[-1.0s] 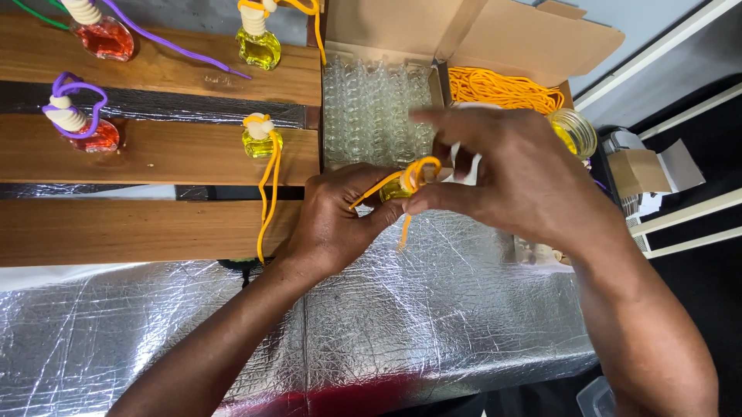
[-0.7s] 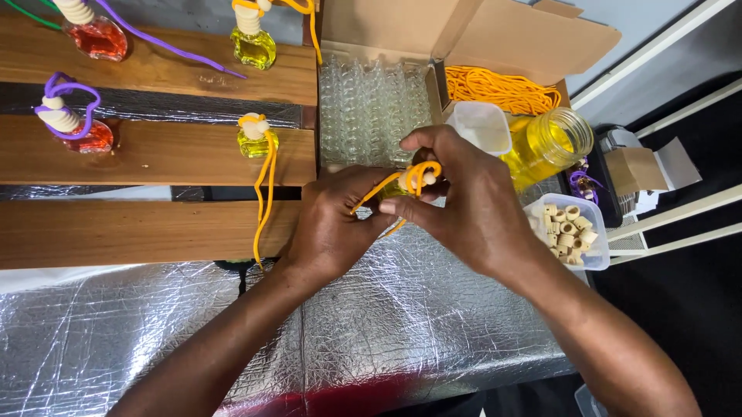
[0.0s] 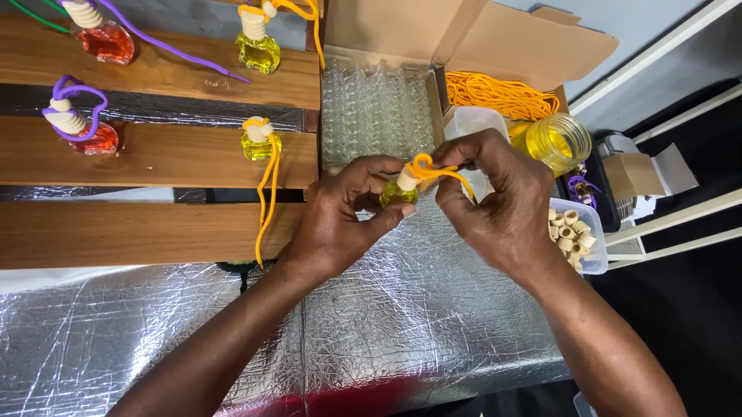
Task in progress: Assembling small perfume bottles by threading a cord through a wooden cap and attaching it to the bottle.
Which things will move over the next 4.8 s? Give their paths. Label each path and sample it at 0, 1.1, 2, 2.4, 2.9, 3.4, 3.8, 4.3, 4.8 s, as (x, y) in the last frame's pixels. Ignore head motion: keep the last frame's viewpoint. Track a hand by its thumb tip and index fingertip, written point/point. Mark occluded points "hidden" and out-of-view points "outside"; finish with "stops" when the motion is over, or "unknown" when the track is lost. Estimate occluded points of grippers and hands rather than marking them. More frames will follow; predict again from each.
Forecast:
small glass bottle of yellow perfume: (398, 195) (420, 200) (482, 198) (490, 171) (478, 162) (455, 179) (457, 178) (451, 184) (450, 190)
wooden cap with orange cord: (413, 176) (434, 187) (532, 195) (524, 161) (506, 144) (501, 177) (486, 164) (473, 170) (468, 177)
left hand: (409, 210)/(402, 184) (436, 215)/(433, 191) (504, 220)/(509, 186) (521, 184)/(525, 163) (498, 174)/(498, 136) (474, 195)/(474, 106) (491, 184)/(473, 94) (471, 197)/(454, 123) (474, 204)/(472, 164)
right hand: (454, 177)/(448, 161) (488, 221)/(489, 246) (544, 207)/(532, 164) (540, 171)/(542, 158) (499, 185)/(527, 102) (499, 188)/(493, 161) (476, 174)/(483, 159) (463, 234)/(494, 147) (480, 225)/(505, 165)

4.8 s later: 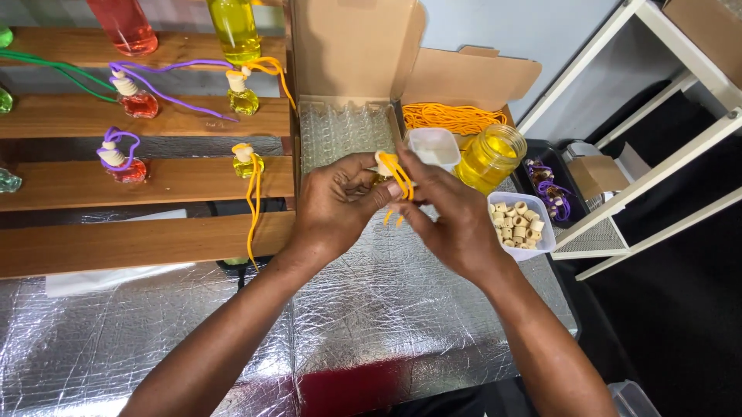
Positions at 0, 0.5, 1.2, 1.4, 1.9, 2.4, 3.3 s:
small glass bottle of yellow perfume: (381, 178) (366, 186) (373, 208) (375, 236) (361, 247) (353, 248) (432, 231)
wooden cap with orange cord: (387, 164) (378, 173) (388, 197) (390, 231) (373, 245) (363, 242) (446, 225)
left hand: (400, 186)/(396, 158) (381, 189)/(379, 166) (390, 214)/(390, 191) (387, 241)/(392, 219) (372, 253)/(375, 238) (364, 250)/(363, 236) (364, 242)/(361, 247)
right hand: (401, 198)/(398, 148) (383, 231)/(401, 153) (382, 236)/(400, 176) (392, 241)/(388, 209) (376, 257)/(371, 234) (367, 251)/(361, 233) (439, 231)/(443, 211)

